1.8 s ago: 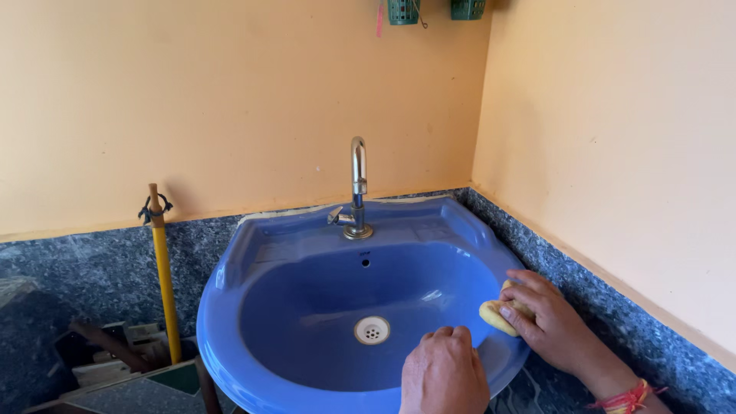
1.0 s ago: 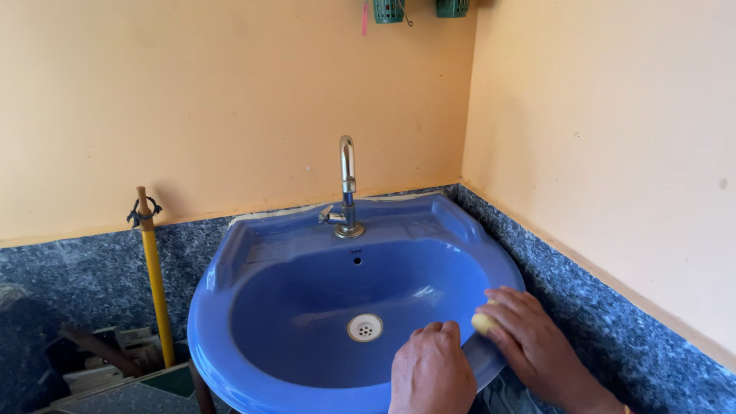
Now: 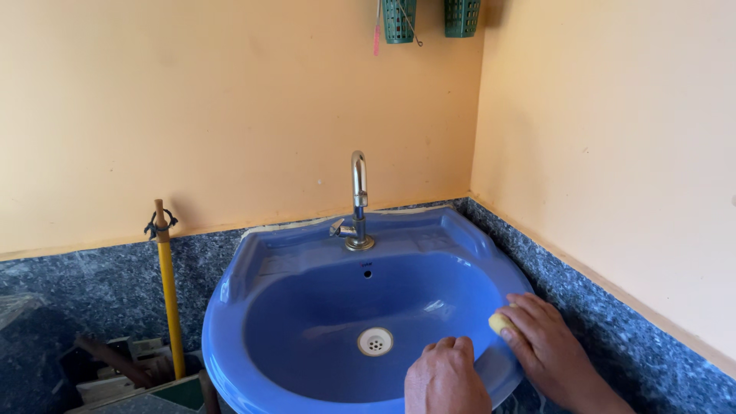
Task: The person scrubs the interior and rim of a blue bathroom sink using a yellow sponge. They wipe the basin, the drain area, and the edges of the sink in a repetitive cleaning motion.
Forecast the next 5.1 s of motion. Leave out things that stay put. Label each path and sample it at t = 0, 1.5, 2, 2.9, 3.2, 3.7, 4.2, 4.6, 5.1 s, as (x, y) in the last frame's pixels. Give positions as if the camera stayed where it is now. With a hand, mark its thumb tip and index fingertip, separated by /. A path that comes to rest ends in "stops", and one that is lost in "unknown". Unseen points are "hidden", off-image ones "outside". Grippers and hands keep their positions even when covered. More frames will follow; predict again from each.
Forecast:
yellow sponge: (501, 322) (469, 398) (490, 367) (463, 388) outside outside (446, 403) (442, 404) (483, 362)
left hand: (464, 377)/(464, 360) (446, 361)/(441, 348) (435, 363)/(435, 341) (431, 357)/(435, 338) (419, 357)/(424, 342) (406, 360)/(404, 344) (400, 361)/(399, 346) (400, 358)/(399, 341) (404, 363)/(401, 347)
right hand: (505, 332)/(500, 313) (476, 384)/(472, 363) (465, 395)/(462, 380) (478, 393)/(468, 360) outside/(443, 387) outside/(437, 382) (456, 413)/(453, 370) (455, 412)/(449, 371) (479, 376)/(484, 342)

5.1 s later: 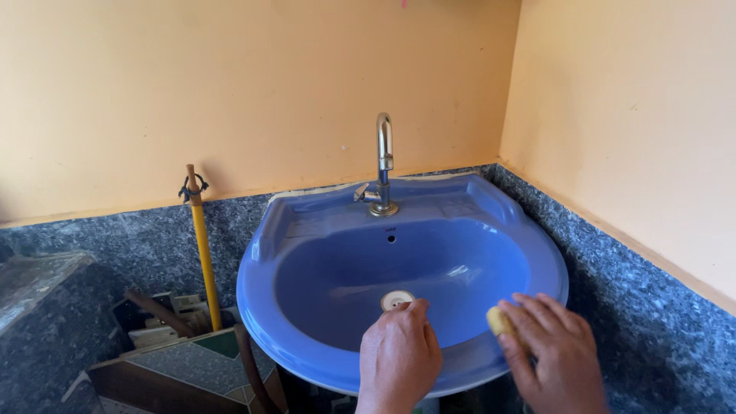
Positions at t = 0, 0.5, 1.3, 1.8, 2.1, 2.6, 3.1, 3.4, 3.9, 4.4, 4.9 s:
yellow sponge: (503, 323) (490, 333) (527, 356) (422, 352) (427, 353) (380, 373) (324, 371) (305, 355) (257, 340) (371, 368) (358, 359)
left hand: (423, 322)/(420, 307) (441, 315)/(433, 301) (529, 375)/(506, 330) (447, 368)/(428, 341) (464, 372)/(439, 339) (393, 381)/(379, 357) (331, 381)/(320, 358) (366, 362)/(359, 374) (330, 355)/(320, 329) (384, 370)/(379, 355) (352, 364)/(352, 346)
right hand: (499, 336)/(505, 305) (489, 348)/(500, 305) (520, 281)/(506, 274) (496, 274)/(489, 274) (473, 287)/(474, 283) (416, 320)/(417, 307) (416, 329)/(421, 321) (425, 319)/(429, 313) stops

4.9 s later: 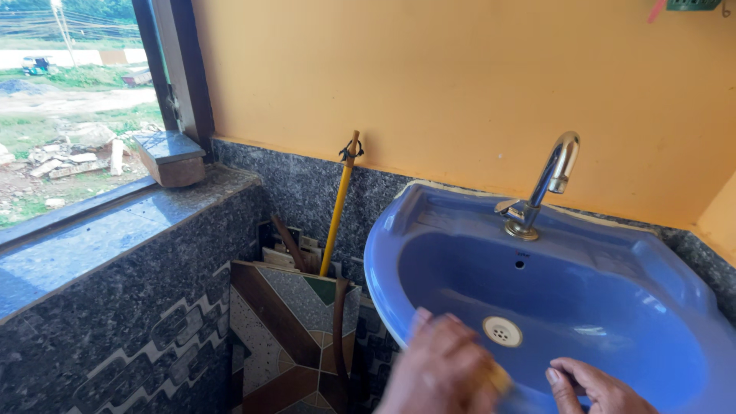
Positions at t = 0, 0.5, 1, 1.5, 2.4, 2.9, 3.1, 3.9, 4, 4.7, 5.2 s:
yellow sponge: (489, 371) (443, 332) (478, 361) (480, 352) (436, 328) (418, 314) (468, 364) (487, 375) (516, 397) (436, 325) (510, 386)
left hand: (483, 373)/(484, 356) (458, 346)/(446, 341) (501, 380)/(483, 356) (483, 371)/(470, 359) (442, 335)/(435, 328) (435, 327)/(428, 320) (517, 390)/(509, 379) (501, 383)/(492, 372) (520, 400)/(515, 388) (449, 335)/(443, 325) (521, 382)/(513, 368)
right hand: (549, 368)/(557, 362) (544, 375)/(552, 368) (543, 367)/(551, 367) (549, 363)/(553, 359) (539, 373)/(546, 366) (537, 376)/(542, 366) (544, 379)/(544, 367) (544, 375)/(549, 367) (549, 378)/(553, 369) (548, 379)/(551, 371) (559, 382)/(561, 373)

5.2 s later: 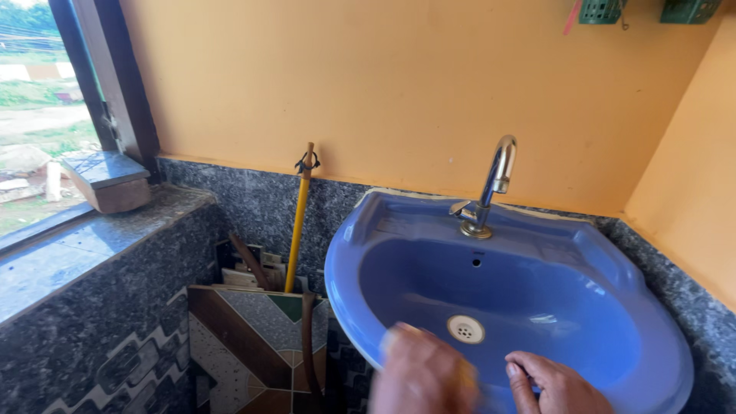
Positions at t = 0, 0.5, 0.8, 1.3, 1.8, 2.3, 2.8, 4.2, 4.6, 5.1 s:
yellow sponge: (455, 371) (464, 375) (391, 317) (419, 337) (439, 355) (451, 372) (462, 377) (375, 322) (355, 305) (354, 303)
left hand: (465, 366)/(457, 353) (504, 390)/(494, 376) (406, 335)/(401, 323) (433, 354)/(422, 333) (439, 353)/(430, 338) (477, 386)/(469, 366) (504, 404)/(495, 389) (395, 360)/(398, 330) (391, 328)/(360, 290) (360, 327)/(359, 300)
right hand: (504, 360)/(506, 351) (510, 360)/(514, 349) (509, 363)/(512, 355) (507, 360)/(511, 352) (513, 361)/(515, 351) (510, 361)/(512, 350) (513, 362)/(514, 349) (522, 367)/(516, 353) (508, 359)/(505, 352) (510, 364)/(508, 356)

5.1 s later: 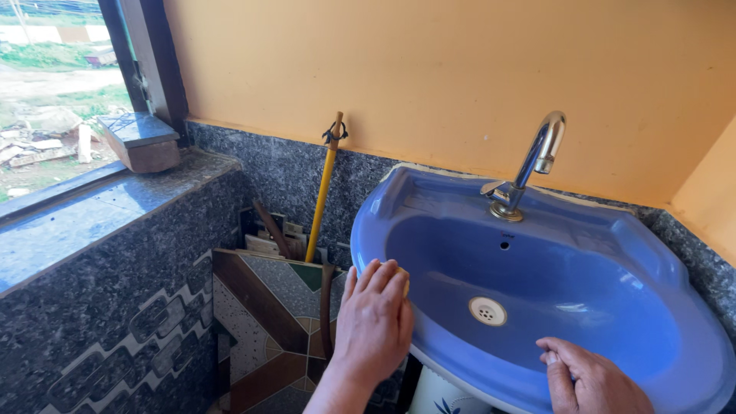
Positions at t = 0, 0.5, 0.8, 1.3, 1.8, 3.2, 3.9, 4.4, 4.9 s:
yellow sponge: (401, 284) (403, 287) hidden hidden hidden hidden (417, 316) (424, 309) (417, 293)
left hand: (408, 309)/(407, 282) (405, 297)/(406, 278) (426, 313)/(431, 298) (405, 292)/(404, 269) (418, 267)/(388, 245) (431, 266)/(383, 245) (454, 306)/(399, 269) (456, 305)/(401, 275) (439, 291)/(395, 265)
right hand: (555, 359)/(552, 351) (548, 359)/(544, 348) (557, 362)/(553, 355) (551, 361)/(548, 346) (552, 359)/(546, 349) (549, 364)/(545, 359) (543, 368)/(542, 360) (541, 357)/(544, 347) (448, 331)/(459, 325)

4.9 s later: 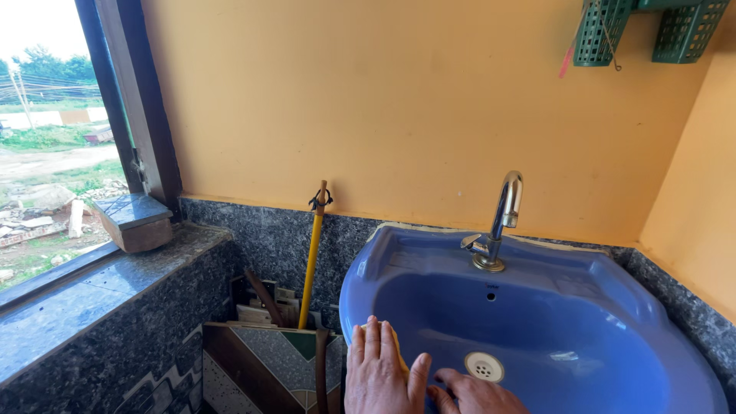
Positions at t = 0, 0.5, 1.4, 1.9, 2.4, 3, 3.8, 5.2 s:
yellow sponge: (396, 348) (390, 341) (392, 354) (387, 343) (383, 336) (378, 329) (381, 329) (386, 328)
left hand: (416, 346)/(374, 322) (417, 343)/(372, 319) (414, 353)/(368, 327) (415, 345)/(366, 320) (411, 338)/(367, 315) (406, 333)/(365, 308) (404, 337)/(365, 314) (407, 333)/(372, 310)
right hand: (430, 386)/(442, 378) (435, 386)/(440, 386) (435, 386)/(438, 383) (439, 389)/(441, 389) (438, 389)/(442, 388) (441, 388)/(444, 386) (443, 387)/(447, 384) (448, 384)/(449, 380)

